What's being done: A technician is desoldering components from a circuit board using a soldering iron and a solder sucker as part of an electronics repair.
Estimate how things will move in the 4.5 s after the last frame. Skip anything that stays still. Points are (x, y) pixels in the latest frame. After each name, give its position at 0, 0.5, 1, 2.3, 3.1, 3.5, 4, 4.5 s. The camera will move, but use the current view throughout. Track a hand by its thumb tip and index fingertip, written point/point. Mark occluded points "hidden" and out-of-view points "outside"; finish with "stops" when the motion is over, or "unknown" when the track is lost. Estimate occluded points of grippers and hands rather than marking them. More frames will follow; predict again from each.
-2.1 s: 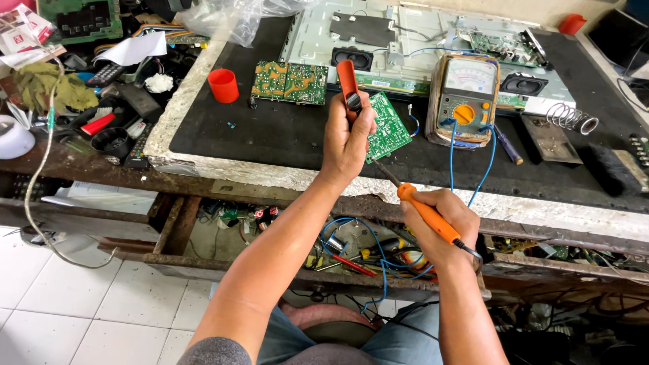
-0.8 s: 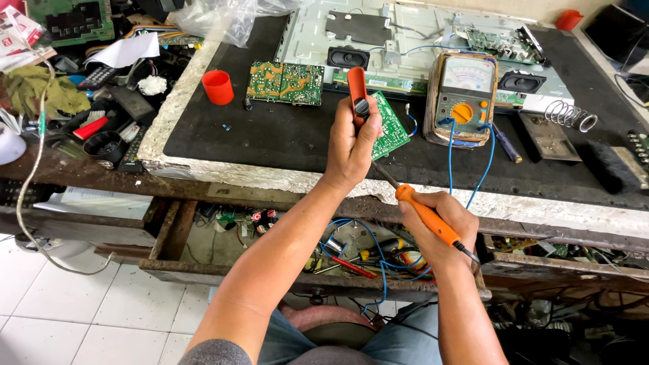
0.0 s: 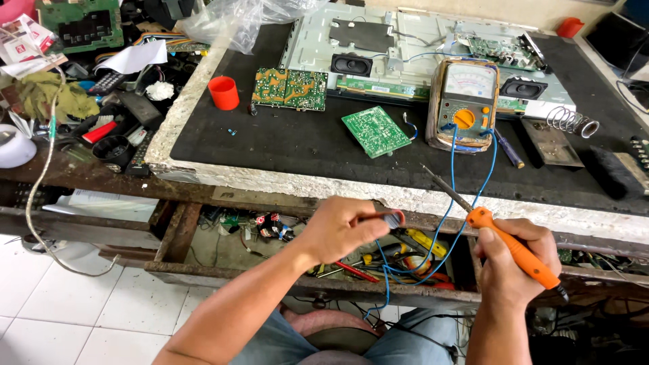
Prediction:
orange soldering iron: (492, 230) (482, 226) (484, 228) (432, 217) (438, 129) (376, 83) (398, 101) outside
red and black solder sucker: (373, 218) (362, 237) (344, 173) (348, 127) (295, 124) stops
small green circuit board: (375, 132) (375, 132) (375, 132) (376, 132) (369, 131) (361, 129) (373, 119) (384, 150)
left hand: (385, 229)/(376, 239) (370, 238)/(366, 249) (358, 183)/(348, 172) (357, 145)/(344, 119) (313, 152)/(313, 151) (336, 135)/(337, 136) (365, 121)/(364, 111) (388, 183)/(387, 183)
right hand: (486, 230)/(503, 227) (479, 226)/(491, 225) (482, 230)/(494, 228) (427, 223)/(440, 214) (416, 148)/(419, 137) (355, 123)/(362, 89) (370, 130)/(384, 99) outside

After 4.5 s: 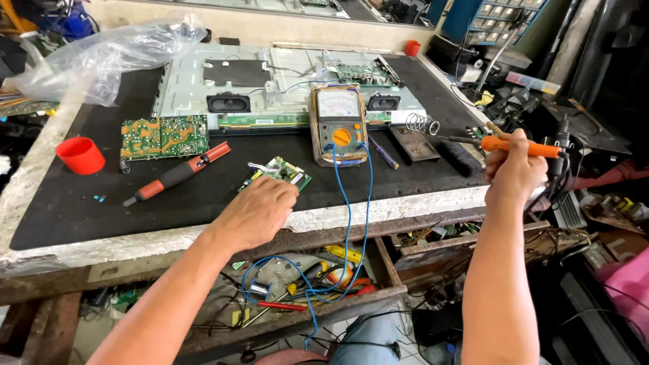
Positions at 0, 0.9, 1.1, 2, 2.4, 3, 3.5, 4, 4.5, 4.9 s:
orange soldering iron: (499, 145) (459, 131) (462, 139) (313, 165) (303, 160) (300, 164) stops
left hand: (288, 208)/(287, 208) (266, 207)/(269, 211) (265, 207)/(264, 210) (266, 209)/(269, 204) (260, 209)/(268, 204) (255, 208)/(262, 201) (257, 210)/(260, 203) (257, 212)/(265, 207) stops
right hand: (520, 133)/(497, 140) (466, 133)/(460, 137) (478, 144)/(466, 139) (297, 194)/(300, 172) (288, 191)/(291, 168) (281, 195)/(286, 174) stops

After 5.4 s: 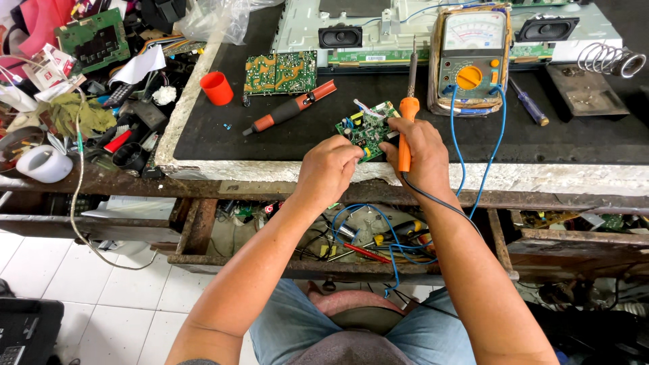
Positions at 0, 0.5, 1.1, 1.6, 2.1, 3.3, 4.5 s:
orange soldering iron: (409, 113) (408, 112) (417, 111) (432, 202) (425, 194) stops
right hand: (383, 143)/(392, 119) (384, 145)/(391, 121) (396, 139)/(405, 112) (432, 207)/(437, 194) (424, 198)/(428, 186) stops

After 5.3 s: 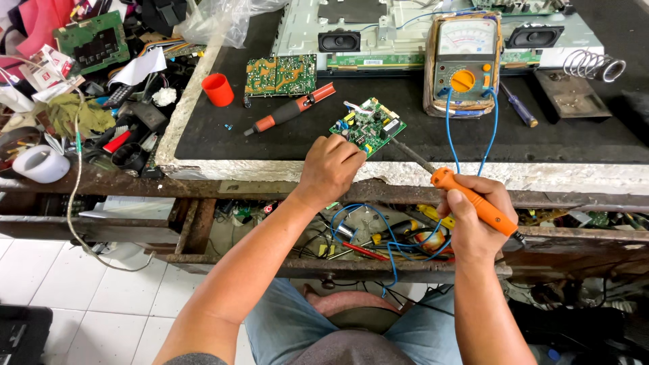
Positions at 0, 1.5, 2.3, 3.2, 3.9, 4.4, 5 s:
orange soldering iron: (453, 187) (432, 29) (398, 85) (444, 157) (430, 113) (431, 111) (448, 117)
small green circuit board: (369, 127) (386, 44) (380, 104) (380, 106) (382, 107) (390, 106) (370, 106)
left hand: (364, 157)/(365, 155) (354, 74)/(357, 66) (357, 137)/(358, 130) (361, 135)/(357, 123) (373, 136)/(368, 127) (369, 94)/(365, 92) (344, 102)/(341, 99)
right hand: (454, 190)/(459, 180) (379, 93)/(412, 31) (387, 138)/(380, 92) (448, 187)/(451, 154) (413, 138)/(421, 115) (413, 137)/(423, 112) (424, 147)/(443, 122)

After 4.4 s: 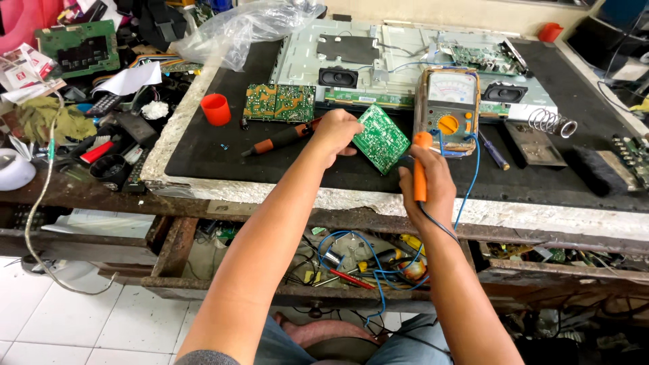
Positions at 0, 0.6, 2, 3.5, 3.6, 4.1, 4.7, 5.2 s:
orange soldering iron: (422, 147) (437, 154) (416, 229) (412, 223) (412, 224) (412, 223) (411, 221) (461, 220)
small green circuit board: (380, 139) (362, 137) (375, 139) (377, 146) (377, 146) (376, 145) (376, 146) (369, 148)
left hand: (362, 126)/(357, 123) (338, 131)/(335, 128) (357, 161)/(350, 151) (354, 161)/(348, 156) (354, 160)/(348, 157) (355, 162)/(348, 157) (355, 163)/(348, 158) (351, 165)/(346, 176)
right hand: (404, 169)/(415, 148) (414, 179)/(433, 158) (417, 239)/(425, 226) (414, 235)/(419, 222) (414, 235)/(420, 223) (414, 236)/(421, 223) (415, 232)/(421, 219) (468, 240)/(477, 225)

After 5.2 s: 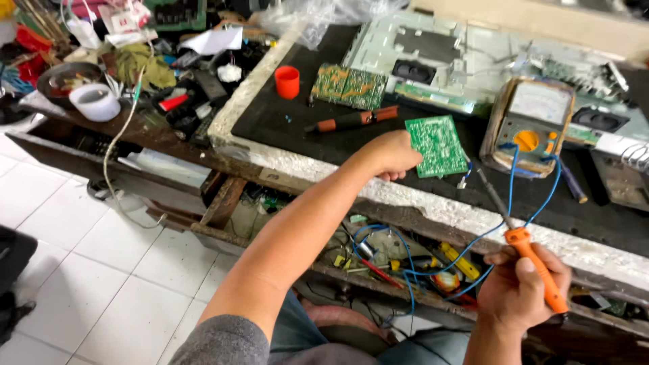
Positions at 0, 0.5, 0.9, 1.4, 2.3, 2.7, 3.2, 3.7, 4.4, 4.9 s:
orange soldering iron: (520, 243) (562, 281) (522, 269) (480, 262) (471, 209) (472, 196) (513, 214) (485, 229) (474, 224) (474, 224)
left hand: (412, 160)/(403, 171) (344, 243)/(365, 237) (340, 256)/(345, 244) (344, 247)/(355, 247) (417, 222)/(421, 222) (381, 189)/(384, 189) (398, 162)/(392, 171) (403, 172)/(401, 176) stops
right hand: (524, 266)/(537, 252) (566, 308)/(583, 295) (517, 306)/(542, 281) (474, 290)/(487, 267) (459, 222)/(473, 212) (461, 206)/(474, 197) (514, 215)/(523, 213) (480, 231)/(492, 226) (471, 225)/(481, 220) (471, 226)/(483, 220)

